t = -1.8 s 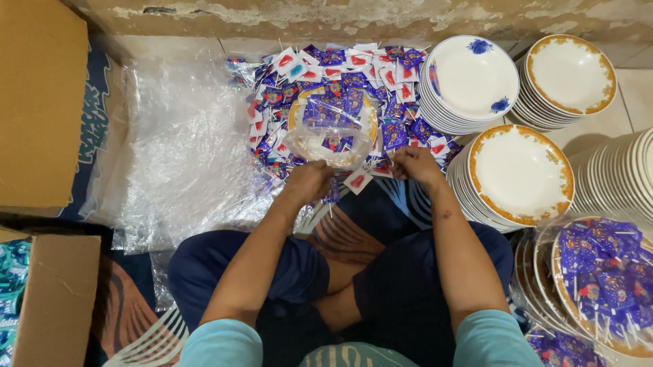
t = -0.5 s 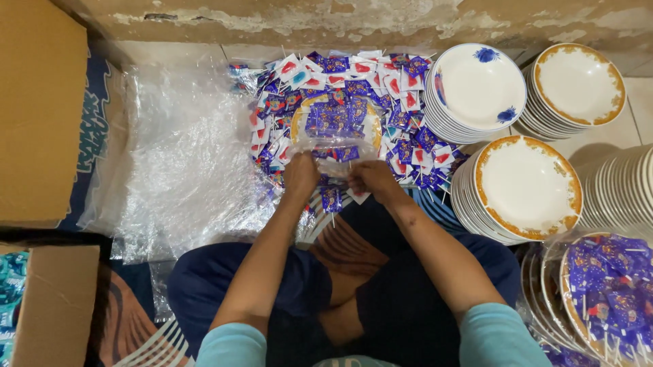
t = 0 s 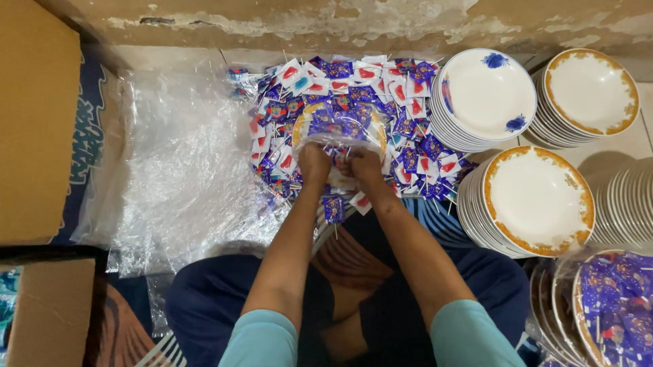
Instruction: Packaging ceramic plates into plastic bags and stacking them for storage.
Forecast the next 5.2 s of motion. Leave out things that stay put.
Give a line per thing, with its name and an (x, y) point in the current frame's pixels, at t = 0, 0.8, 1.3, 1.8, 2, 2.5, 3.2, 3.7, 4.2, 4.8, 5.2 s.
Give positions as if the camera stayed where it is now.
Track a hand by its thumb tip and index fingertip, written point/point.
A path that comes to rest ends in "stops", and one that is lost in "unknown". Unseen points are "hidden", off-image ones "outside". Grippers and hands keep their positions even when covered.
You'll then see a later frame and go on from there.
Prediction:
purple wrapped lollipop: (334, 208) (336, 210) (338, 172) (330, 134) hidden hidden hidden hidden hidden hidden hidden
purple and white wrapped red lollipop: (361, 202) (368, 198) (370, 174) (353, 134) hidden hidden hidden hidden hidden hidden hidden
purple wrapped lollipop: hidden hidden hidden hidden hidden (315, 188) (316, 183) (332, 163) hidden hidden hidden
left hand: (320, 152)/(326, 151) (338, 229)/(328, 224) (327, 198)/(324, 197) (327, 157)/(325, 153) (325, 162)/(325, 155) (299, 196)/(304, 189) (303, 196)/(308, 185) (327, 177)/(331, 175) (330, 161)/(326, 161) (294, 186)/(295, 181) (304, 203)/(306, 201)
right hand: (346, 161)/(343, 153) (388, 193)/(385, 191) (388, 196)/(386, 195) (346, 159)/(348, 153) (356, 166)/(351, 151) (386, 195)/(379, 188) (383, 192)/(388, 189) (361, 177)/(357, 171) (349, 177)/(341, 159) (382, 188)/(388, 187) (391, 183)/(391, 183)

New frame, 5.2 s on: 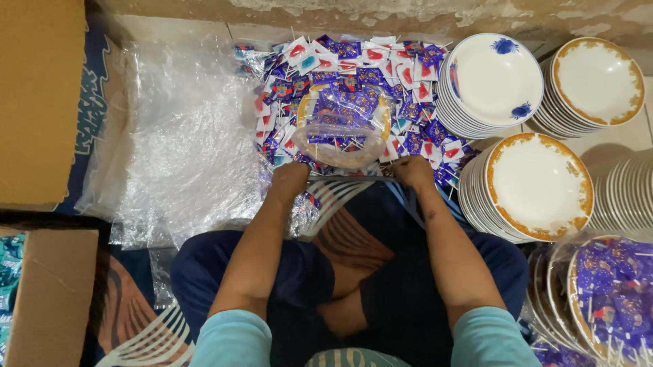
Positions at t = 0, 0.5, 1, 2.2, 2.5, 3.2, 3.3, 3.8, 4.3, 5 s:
purple wrapped lollipop: hidden (376, 157) (352, 144) hidden hidden hidden hidden hidden hidden hidden
purple wrapped lollipop: hidden hidden hidden hidden hidden (322, 165) (327, 156) (340, 139) hidden hidden
purple and white wrapped red lollipop: hidden hidden hidden hidden hidden (403, 154) (398, 150) (357, 141) hidden hidden
left hand: (305, 183)/(307, 181) (302, 152)/(308, 147) (320, 165)/(319, 159) (313, 204)/(311, 190) (316, 183)/(318, 182) (305, 173)/(311, 171) (312, 171)/(312, 166) (336, 150)/(338, 149) (331, 149)/(339, 139) (315, 174)/(310, 172)
right hand: (393, 165)/(393, 166) (401, 171)/(398, 172) (360, 159)/(362, 165) (381, 170)/(377, 161) (383, 164)/(385, 164) (419, 173)/(412, 173) (419, 170)/(413, 172) (359, 156)/(364, 160) (374, 148)/(369, 144) (395, 169)/(401, 172)

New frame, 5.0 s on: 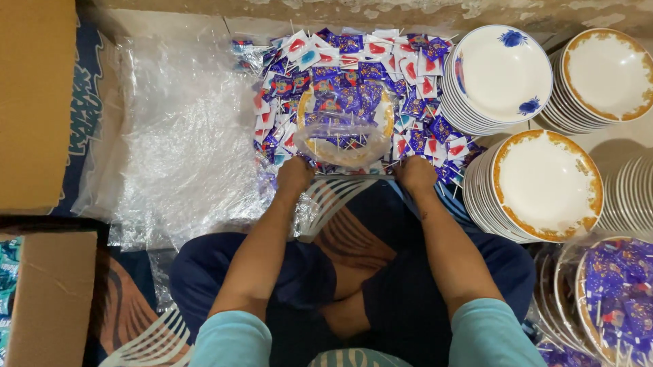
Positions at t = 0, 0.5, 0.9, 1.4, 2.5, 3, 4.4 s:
purple wrapped lollipop: hidden hidden (389, 138) (354, 138) hidden hidden hidden
purple wrapped lollipop: hidden hidden (305, 158) (326, 142) hidden hidden hidden
purple and white wrapped blue lollipop: hidden hidden hidden hidden hidden (384, 162) (354, 134)
left hand: (314, 173)/(309, 170) (316, 163)/(311, 169) (301, 178)/(300, 172) (315, 160)/(316, 163) (290, 163)/(290, 149) (295, 169)/(290, 167) (329, 142)/(334, 132)
right hand: (396, 167)/(402, 171) (398, 158)/(398, 158) (395, 165)/(392, 163) (359, 160)/(357, 156) (389, 171)/(384, 161) (401, 168)/(402, 164) (365, 142)/(355, 129)

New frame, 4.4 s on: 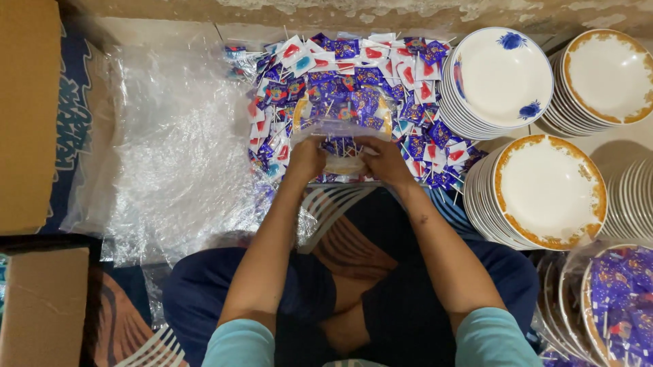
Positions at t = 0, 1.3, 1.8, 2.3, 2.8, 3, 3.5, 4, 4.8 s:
gold-rimmed plate in clear plastic bag: (342, 127) (343, 96) (341, 106) (344, 104) (331, 119) (336, 117) (336, 110) stops
purple wrapped lollipop: hidden hidden hidden hidden hidden (375, 148) (337, 117) hidden hidden
left hand: (326, 153)/(331, 143) (316, 145)/(319, 143) (310, 162)/(314, 159) (319, 158)/(323, 156) (294, 163)/(294, 159) (305, 165)/(306, 162) (304, 161)/(308, 163) (309, 162)/(310, 159) (321, 140)/(322, 141)
right hand: (362, 154)/(352, 141) (372, 137)/(373, 134) (359, 166)/(349, 160) (373, 163)/(367, 157) (383, 172)/(375, 164) (397, 156)/(391, 148) (367, 124)/(364, 120) (384, 159)/(386, 156) (354, 137)/(353, 149)

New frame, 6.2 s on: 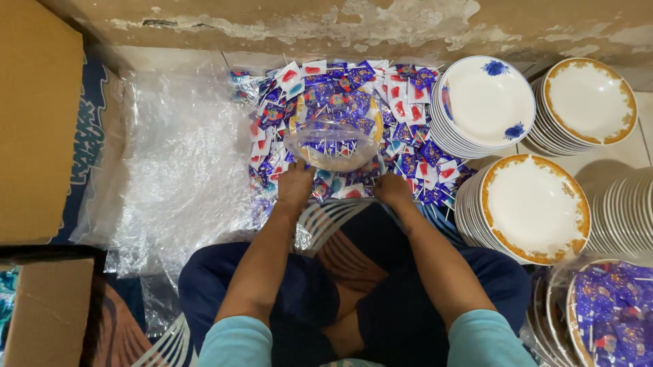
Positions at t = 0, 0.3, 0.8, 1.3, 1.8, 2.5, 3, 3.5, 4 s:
purple wrapped lollipop: hidden (325, 162) (327, 146) hidden hidden hidden hidden hidden hidden
purple and white wrapped blue lollipop: hidden (376, 167) (376, 166) (376, 165) (376, 164) (375, 165) (374, 167) (358, 159) (345, 145)
purple wrapped lollipop: hidden hidden hidden hidden hidden hidden (320, 167) (317, 155) (325, 146)
left hand: (308, 175)/(312, 173) (300, 169)/(304, 165) (319, 159)/(318, 156) (317, 153)/(319, 144) (312, 185)/(318, 174) (313, 184)/(310, 176) (310, 176)/(313, 174) (317, 169)/(317, 166) (324, 168)/(318, 153)
right hand: (374, 189)/(376, 190) (413, 177)/(407, 177) (355, 165)/(353, 164) (347, 164)/(354, 143) (383, 169)/(380, 164) (375, 179)/(368, 172) (389, 182)/(390, 179) (367, 171)/(365, 168) (351, 161)/(354, 151)

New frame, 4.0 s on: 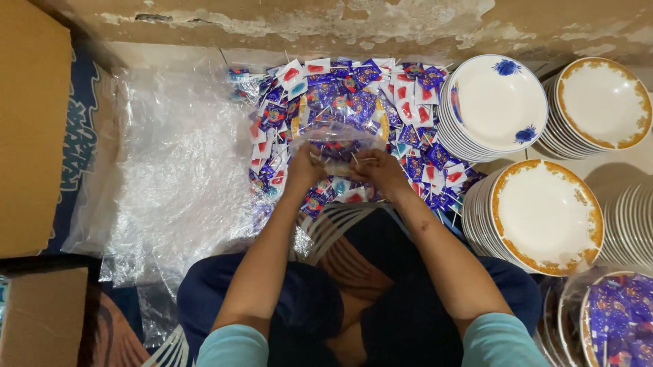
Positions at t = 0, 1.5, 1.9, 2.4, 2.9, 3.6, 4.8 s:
left hand: (327, 173)/(321, 158) (320, 188)/(326, 187) (315, 188)/(318, 188) (318, 164)/(315, 163) (311, 152)/(317, 146) (314, 179)/(308, 182) (309, 172)/(309, 174)
right hand: (355, 167)/(358, 156) (358, 198)/(350, 180) (374, 185)/(368, 179) (351, 163)/(352, 158) (347, 166)/(348, 142) (359, 184)/(365, 185) (370, 165)/(372, 164)

